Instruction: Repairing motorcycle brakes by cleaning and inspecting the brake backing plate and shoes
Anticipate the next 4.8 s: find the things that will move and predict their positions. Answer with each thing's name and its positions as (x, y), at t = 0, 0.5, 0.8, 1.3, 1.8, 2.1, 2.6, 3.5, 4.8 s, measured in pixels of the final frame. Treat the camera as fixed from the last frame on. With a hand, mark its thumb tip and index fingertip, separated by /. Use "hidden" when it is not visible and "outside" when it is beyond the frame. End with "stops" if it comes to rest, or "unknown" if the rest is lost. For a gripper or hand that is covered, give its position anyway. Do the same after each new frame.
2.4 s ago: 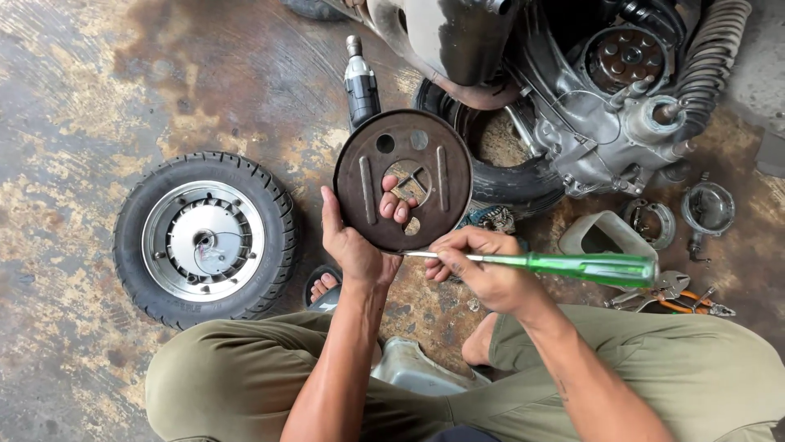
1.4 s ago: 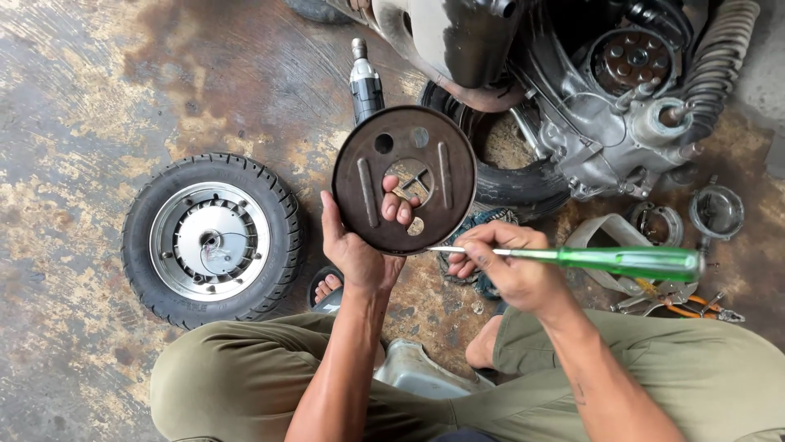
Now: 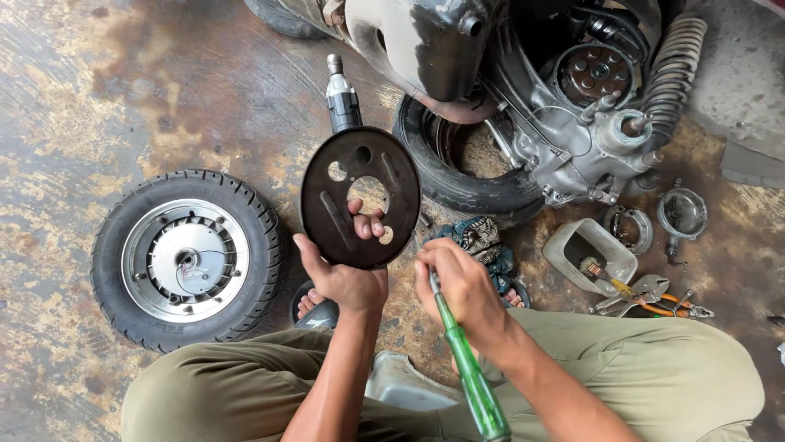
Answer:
round dark brake backing plate: (361, 198) (362, 202) (363, 200) (363, 202) (376, 203) (382, 207) (397, 221) (399, 201) (391, 196)
green-handled screwdriver: (454, 331) (449, 318) (448, 320) (459, 309) (469, 316) (485, 313) (521, 292) (537, 293) (557, 193)
left hand: (293, 239)/(357, 200) (298, 245)/(360, 200) (295, 242)/(358, 199) (293, 242)/(357, 201) (298, 227)/(361, 201) (304, 227)/(366, 205) (318, 231)/(385, 217) (313, 217)/(384, 195) (301, 196)/(381, 190)
right hand: (422, 261)/(418, 262) (425, 246)/(420, 249) (425, 251)/(420, 254) (425, 239)/(429, 236) (449, 241)/(446, 238) (456, 237)/(450, 234) (471, 222)/(467, 216) (479, 228)/(476, 220) (475, 202)/(505, 194)

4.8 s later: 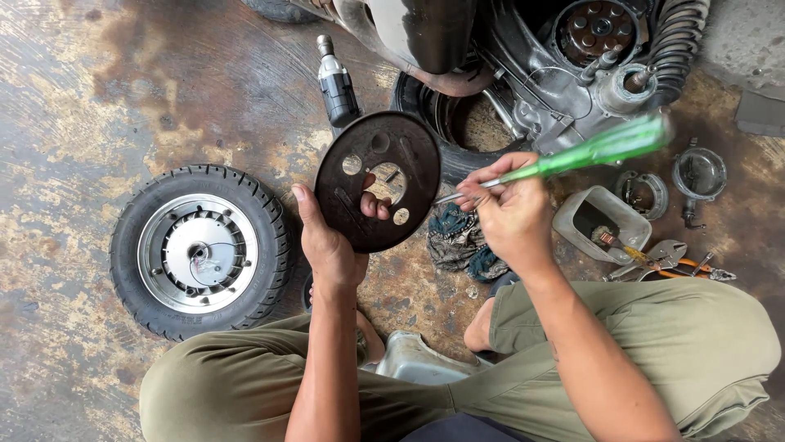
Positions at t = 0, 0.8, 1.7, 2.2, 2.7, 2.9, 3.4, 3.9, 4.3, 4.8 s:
green-handled screwdriver: (547, 165) (507, 181) (540, 181) (551, 166) (525, 186) (527, 190) (519, 191) (513, 198) (535, 187) (556, 188)
left hand: (287, 188)/(368, 176) (278, 202)/(356, 179) (281, 212)/(349, 179) (303, 199)/(357, 179) (290, 206)/(363, 173) (291, 211)/(356, 172) (290, 215)/(354, 170) (297, 220)/(345, 182) (289, 222)/(334, 179) (291, 199)/(339, 175)
right hand: (464, 181)/(494, 170) (434, 206)/(460, 201) (460, 193)/(485, 194) (474, 183)/(499, 181) (450, 206)/(475, 203) (456, 202)/(479, 203) (450, 206)/(471, 206) (440, 213)/(462, 214) (459, 196)/(481, 199) (472, 193)/(498, 196)

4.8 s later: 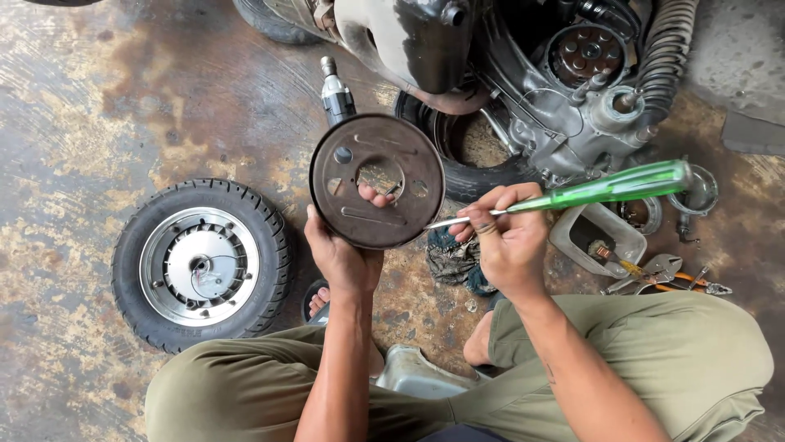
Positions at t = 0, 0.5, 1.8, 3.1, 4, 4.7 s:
round dark brake backing plate: (377, 180) (378, 185) (373, 181) (363, 179) (339, 151) (339, 176)
green-handled screwdriver: (557, 199) (548, 200) (520, 204) (530, 203) (561, 194) (543, 229)
left hand: (298, 204)/(345, 181) (295, 204)/(338, 192) (292, 216)/(338, 200) (283, 222)/(330, 206) (345, 210)/(334, 160) (260, 211)/(303, 167)
right hand: (475, 202)/(501, 205) (470, 206)/(495, 207) (451, 212)/(471, 213) (458, 209)/(477, 212) (494, 193)/(512, 198) (461, 219)/(478, 217)

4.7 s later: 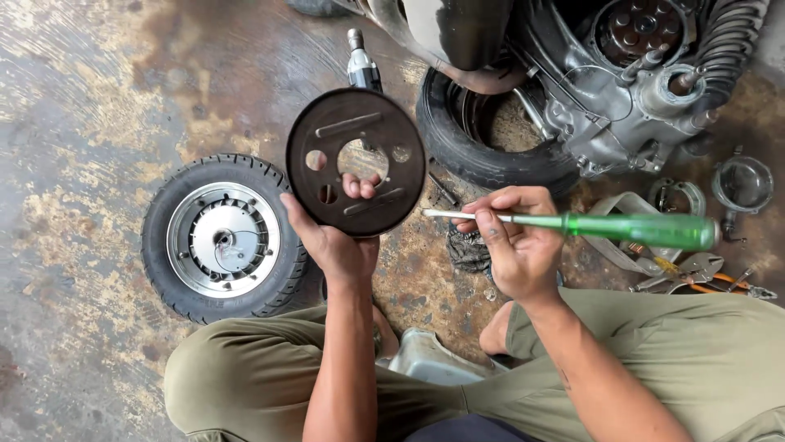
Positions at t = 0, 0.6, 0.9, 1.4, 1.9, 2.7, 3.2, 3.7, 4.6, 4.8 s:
round dark brake backing plate: (356, 162) (380, 161) (378, 162) (374, 162) (366, 164) (356, 176) (359, 174) (358, 176) (359, 184) (361, 182)
green-handled screwdriver: (572, 223) (531, 245) (540, 243) (529, 242) (526, 257) (467, 293) (461, 289) (464, 291) (475, 292) (473, 296)
left hand: (275, 198)/(319, 152) (296, 202)/(341, 160) (291, 204)/(337, 160) (293, 205)/(338, 160) (291, 213)/(330, 165) (302, 226)/(327, 175) (306, 224)/(332, 173) (305, 226)/(331, 175) (299, 222)/(329, 179) (300, 218)/(331, 176)
right hand: (483, 210)/(501, 208) (443, 247)/(457, 240) (453, 241)/(466, 242) (443, 240)/(454, 247) (443, 239)/(455, 245) (426, 237)/(436, 250) (429, 231)/(435, 245) (433, 227)/(439, 244) (432, 230)/(447, 247) (435, 235)/(445, 251)

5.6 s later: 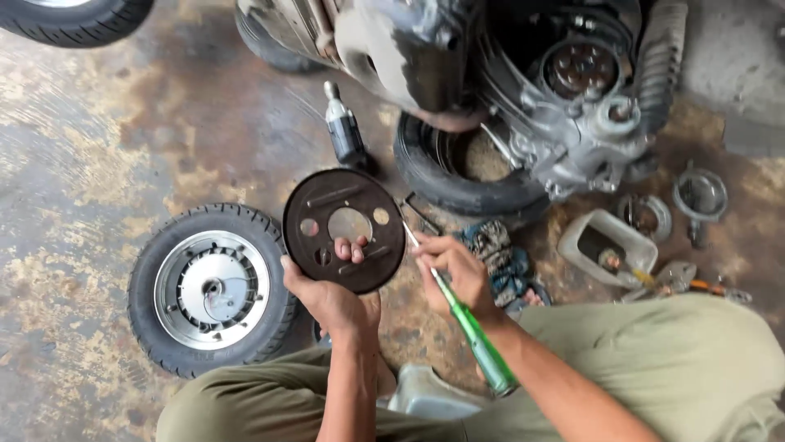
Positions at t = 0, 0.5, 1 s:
round dark brake backing plate: (343, 231) (349, 233) (356, 243)
green-handled screwdriver: (459, 309) (468, 292) (474, 277)
right hand: (417, 256)/(430, 272) (420, 247)/(434, 259) (423, 235)/(440, 250)

